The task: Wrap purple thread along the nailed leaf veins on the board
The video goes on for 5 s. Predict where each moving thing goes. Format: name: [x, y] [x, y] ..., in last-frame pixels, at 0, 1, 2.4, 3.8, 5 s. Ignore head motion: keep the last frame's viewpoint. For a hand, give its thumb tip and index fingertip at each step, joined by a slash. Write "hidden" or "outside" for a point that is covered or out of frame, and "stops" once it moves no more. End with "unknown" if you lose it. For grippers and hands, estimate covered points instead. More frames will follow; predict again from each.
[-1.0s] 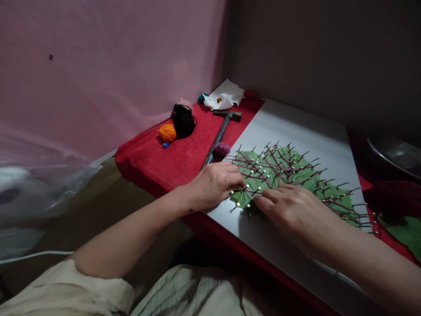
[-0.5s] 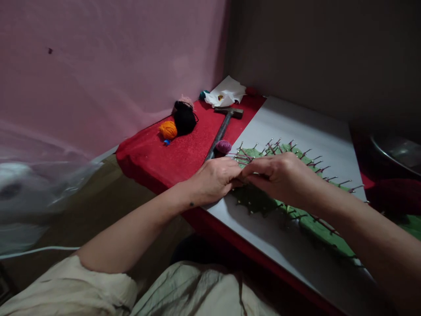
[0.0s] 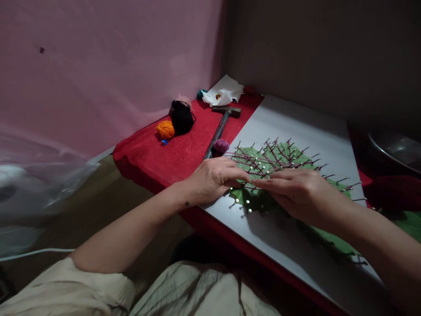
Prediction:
purple thread: [251, 181] [246, 185] [234, 182] [261, 175] [260, 182]
left hand: [242, 182]/[250, 181] [232, 183]/[242, 186] [221, 174]/[223, 174] [249, 183]/[246, 187] [254, 183]/[252, 189]
right hand: [269, 184]/[251, 186] [266, 197]/[254, 196] [267, 197]/[251, 194] [273, 179]/[265, 182] [270, 196]/[261, 193]

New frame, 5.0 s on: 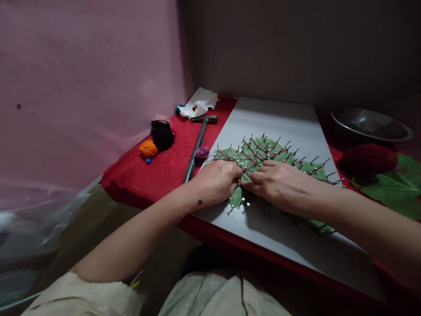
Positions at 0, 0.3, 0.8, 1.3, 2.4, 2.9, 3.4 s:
purple thread: [241, 178] [243, 177] [249, 175] [254, 179] [266, 186] [260, 178] [259, 173]
right hand: [253, 189]/[245, 188] [257, 189]/[251, 190] [260, 184]/[253, 189] [274, 186]/[276, 197] unknown

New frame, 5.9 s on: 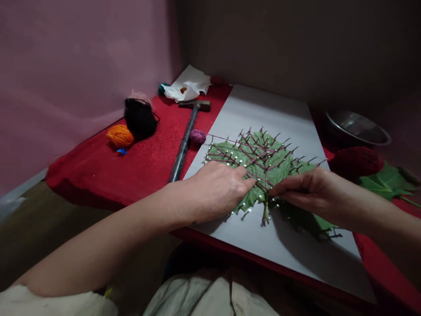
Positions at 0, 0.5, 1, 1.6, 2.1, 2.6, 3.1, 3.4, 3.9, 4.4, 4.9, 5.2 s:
purple thread: [262, 188] [261, 184] [263, 181] [273, 185] [270, 189] [270, 190] [268, 181] [273, 184] [278, 186] [278, 194] [275, 192] [274, 194]
small purple yarn ball: [197, 138] [197, 138] [197, 138] [197, 138] [197, 138] [197, 138] [197, 138] [197, 138] [197, 138] [202, 146] [202, 147] [202, 142]
left hand: [237, 186]/[251, 182] [237, 187]/[249, 184] [235, 183]/[249, 182] [242, 184]/[268, 186] [243, 186]/[270, 188] [240, 186]/[270, 188] [250, 174]/[252, 177] [266, 177]/[261, 182] [274, 174]/[265, 183] [256, 187]/[257, 196] [252, 187]/[254, 195] [249, 187]/[252, 195]

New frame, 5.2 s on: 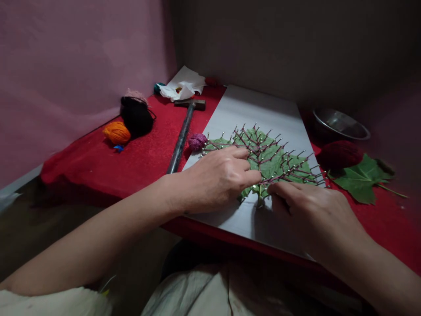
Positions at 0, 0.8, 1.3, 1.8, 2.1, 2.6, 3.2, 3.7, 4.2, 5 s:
purple thread: [265, 183] [253, 179] [238, 176] [249, 157] [248, 161] [253, 158] [253, 163] [252, 169] [264, 169] [267, 169]
left hand: [242, 176]/[245, 185] [229, 162]/[232, 173] [228, 157]/[226, 170] [224, 155]/[229, 162] [223, 156]/[229, 161] [227, 158]/[227, 166] [233, 156]/[231, 164] [235, 156]/[232, 164] [257, 167]/[263, 170] [260, 182]/[255, 189]
right hand: [285, 193]/[278, 201] [267, 206]/[259, 222] [245, 211]/[242, 221] [261, 181]/[258, 179] [261, 175]/[260, 171] [265, 167]/[267, 163] [275, 172]/[265, 173] [263, 180]/[266, 182] [265, 180]/[269, 181] [273, 170]/[271, 172]

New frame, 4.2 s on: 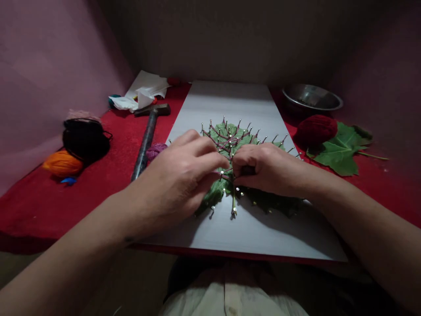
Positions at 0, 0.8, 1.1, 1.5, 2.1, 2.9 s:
purple thread: [231, 169] [237, 168] [239, 162] [241, 165] [242, 159] [239, 157]
left hand: [218, 172]/[228, 171] [232, 184]/[229, 192] [232, 187]/[230, 195] [235, 187]/[229, 196] [230, 185]/[237, 181] [234, 185]/[238, 179]
right hand: [238, 180]/[241, 181] [243, 167]/[241, 170] [246, 158]/[242, 165] [252, 161]/[248, 170] [245, 153]/[244, 162] [250, 152]/[242, 156]

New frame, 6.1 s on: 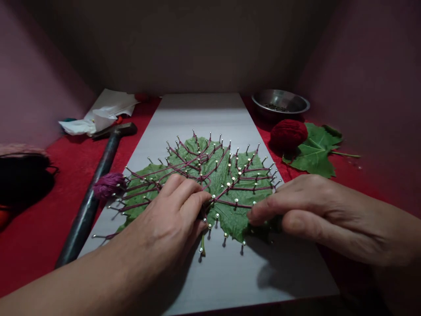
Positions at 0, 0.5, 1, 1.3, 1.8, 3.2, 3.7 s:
right hand: [279, 220]/[267, 235] [284, 197]/[259, 203] [283, 191]/[256, 194] [300, 168]/[270, 166] [278, 173]/[254, 168] [269, 139]/[271, 134] [267, 142]/[269, 135]

